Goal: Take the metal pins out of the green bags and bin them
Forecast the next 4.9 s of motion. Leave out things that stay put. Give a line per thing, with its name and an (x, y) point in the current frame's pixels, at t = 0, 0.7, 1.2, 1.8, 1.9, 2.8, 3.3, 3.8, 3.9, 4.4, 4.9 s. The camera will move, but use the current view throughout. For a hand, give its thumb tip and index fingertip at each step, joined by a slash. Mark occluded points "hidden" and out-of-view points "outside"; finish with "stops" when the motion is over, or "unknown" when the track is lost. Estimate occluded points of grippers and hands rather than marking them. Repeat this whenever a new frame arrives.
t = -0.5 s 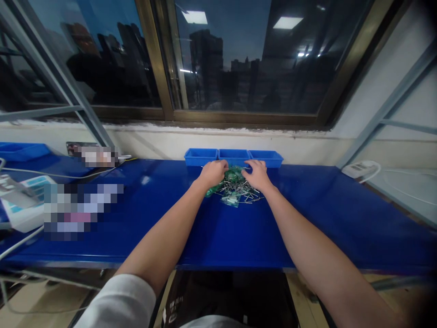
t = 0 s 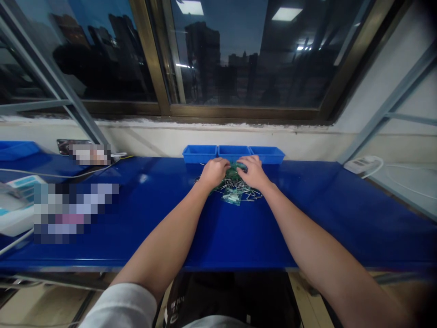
small green plastic bag: (233, 170) (233, 170) (233, 170) (233, 170) (233, 170) (233, 170) (236, 165) (228, 168) (228, 167) (231, 163) (203, 153)
left hand: (228, 166)/(229, 167) (231, 167)/(232, 165) (230, 165)/(231, 162) (205, 162)/(202, 161) (207, 163)/(203, 163) (216, 165)/(213, 166) (218, 163)/(217, 163) (226, 172)/(227, 162) (227, 172)/(228, 163) (228, 165)/(226, 164) (198, 154)/(198, 154)
right hand: (238, 169)/(235, 163) (237, 167)/(234, 170) (240, 166)/(237, 164) (255, 164)/(259, 153) (254, 164)/(256, 154) (236, 176)/(238, 169) (240, 161)/(239, 166) (234, 168)/(231, 165) (233, 168)/(231, 164) (235, 163)/(234, 160) (242, 164)/(241, 162)

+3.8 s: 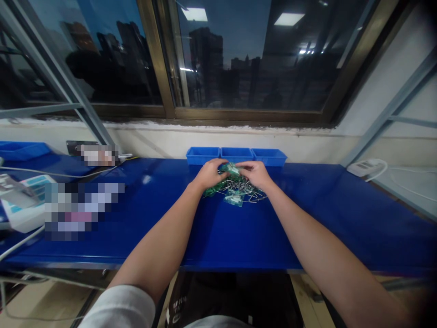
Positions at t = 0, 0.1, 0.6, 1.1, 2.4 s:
small green plastic bag: (231, 169) (231, 169) (233, 164) (206, 155) hidden
left hand: (229, 174)/(230, 163) (229, 174)/(231, 164) (231, 166)/(229, 166) (202, 155)/(201, 155) (226, 168)/(225, 166)
right hand: (237, 170)/(234, 166) (236, 170)/(234, 166) (238, 164)/(237, 161) (244, 166)/(244, 164) (234, 177)/(238, 168)

